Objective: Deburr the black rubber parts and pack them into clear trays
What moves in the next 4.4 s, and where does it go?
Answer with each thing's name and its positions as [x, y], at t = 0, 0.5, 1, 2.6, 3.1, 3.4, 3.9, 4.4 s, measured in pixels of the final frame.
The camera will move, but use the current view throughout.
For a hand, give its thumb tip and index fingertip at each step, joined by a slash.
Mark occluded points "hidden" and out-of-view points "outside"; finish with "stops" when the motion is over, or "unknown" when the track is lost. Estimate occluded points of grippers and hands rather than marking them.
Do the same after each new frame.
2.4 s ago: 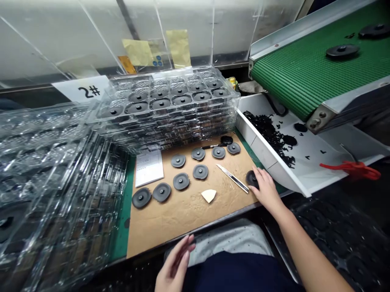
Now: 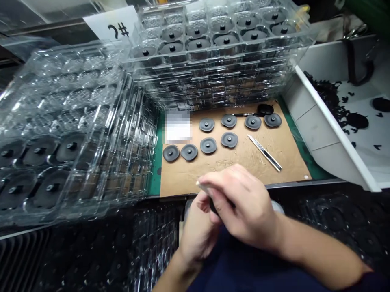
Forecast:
black rubber disc: [213, 203] [228, 221] [220, 200] [214, 197] [216, 209] [222, 203] [211, 191] [215, 183]
cream wedge sponge: [202, 187] hidden hidden [238, 178] [236, 177] [235, 176] [234, 174] [235, 171]
left hand: [221, 214]/[214, 180] [229, 221]/[230, 193] [219, 197]/[222, 182] [198, 200]/[214, 178] [207, 200]/[217, 193] [215, 201]/[220, 194] [195, 196]/[208, 175] [216, 201]/[212, 177]
right hand: [221, 211]/[206, 202] [227, 210]/[210, 206] [219, 189]/[204, 187] [242, 175]/[237, 173] [220, 194]/[206, 194] [221, 188]/[207, 188] [238, 173]/[231, 168] [221, 215]/[204, 205]

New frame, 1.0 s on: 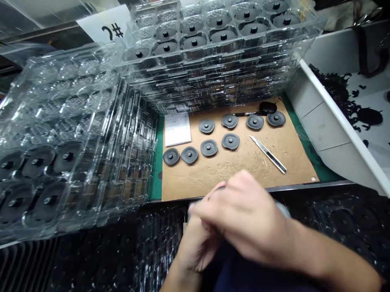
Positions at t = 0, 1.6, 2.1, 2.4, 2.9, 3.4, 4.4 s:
black rubber disc: [219, 209] [213, 208] [216, 218] [222, 212] [210, 199] [214, 191] [216, 215]
cream wedge sponge: hidden [239, 182] [238, 180] [237, 180] [235, 178] [236, 174] [239, 168]
left hand: [218, 209]/[222, 188] [195, 212]/[213, 185] [206, 210]/[218, 200] [214, 212]/[220, 202] [193, 207]/[207, 181] [216, 212]/[211, 183] [196, 221]/[217, 190]
right hand: [217, 202]/[202, 198] [244, 177]/[238, 175] [219, 205]/[204, 204] [220, 199]/[205, 197] [239, 177]/[232, 171] [220, 231]/[201, 221] [242, 167]/[234, 160]

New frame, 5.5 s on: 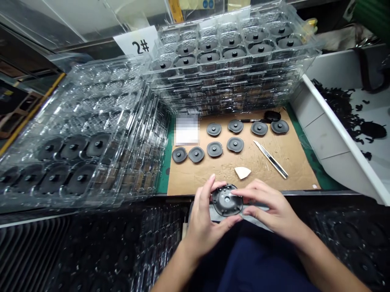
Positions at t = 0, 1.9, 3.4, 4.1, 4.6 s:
black rubber disc: hidden hidden [335, 72] [200, 207] [209, 200]
cream wedge sponge: [243, 173] [243, 173] [243, 173] [238, 172] [195, 210]
left hand: [234, 218]/[213, 176] outside unknown
right hand: [243, 210]/[232, 194] [212, 205]/[214, 201] [340, 90]/[363, 12] [238, 175]/[236, 168] [213, 219]/[197, 210]

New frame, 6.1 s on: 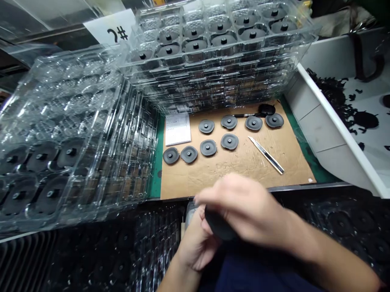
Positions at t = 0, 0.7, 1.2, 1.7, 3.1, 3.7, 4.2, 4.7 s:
black rubber disc: [219, 221] [214, 198] [219, 212] [218, 227] [217, 224] [207, 193] [213, 210] hidden
cream wedge sponge: hidden hidden [231, 205] hidden hidden [194, 207] [233, 221] hidden
left hand: [221, 219]/[227, 199] [219, 210]/[212, 181] [213, 235]/[213, 187] [217, 220]/[222, 197] [205, 225]/[223, 199] [208, 211]/[207, 181] [209, 226]/[207, 187] unknown
right hand: [219, 203]/[204, 199] [217, 221]/[200, 214] [242, 211]/[226, 200] [217, 215]/[198, 211] [223, 214]/[204, 213] [221, 212]/[206, 203] [231, 221]/[217, 215] [215, 213]/[203, 214]

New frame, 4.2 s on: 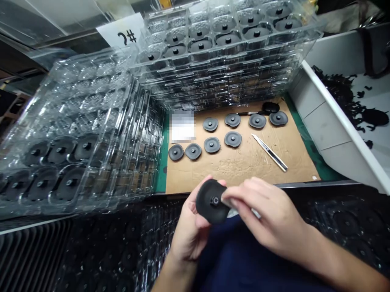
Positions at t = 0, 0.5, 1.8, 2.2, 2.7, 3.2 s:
black rubber disc: [214, 201] hidden [205, 181] [203, 184] stops
metal utility knife: [270, 152] [270, 152] [242, 185] [236, 192] [231, 191] [254, 174]
cream wedge sponge: [233, 210] hidden [233, 165] stops
right hand: [231, 209]/[218, 204] [216, 201]/[204, 203] [246, 197]/[238, 184] [241, 201]/[233, 189] [239, 201]/[232, 190] [253, 177]/[250, 166]

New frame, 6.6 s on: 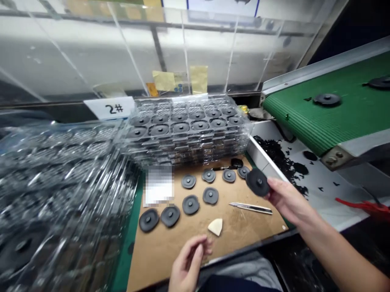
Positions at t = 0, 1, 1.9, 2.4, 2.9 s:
black rubber disc: [258, 182] [179, 255] [188, 267] hidden hidden
cream wedge sponge: [216, 226] [208, 248] [176, 246] hidden hidden
left hand: [207, 249]/[207, 236] [162, 265]/[173, 241] [196, 268]/[192, 239] unknown
right hand: [266, 179]/[261, 187] [213, 250]/[209, 245] [195, 271]/[181, 263] [200, 265]/[184, 267] [196, 251]/[184, 250]

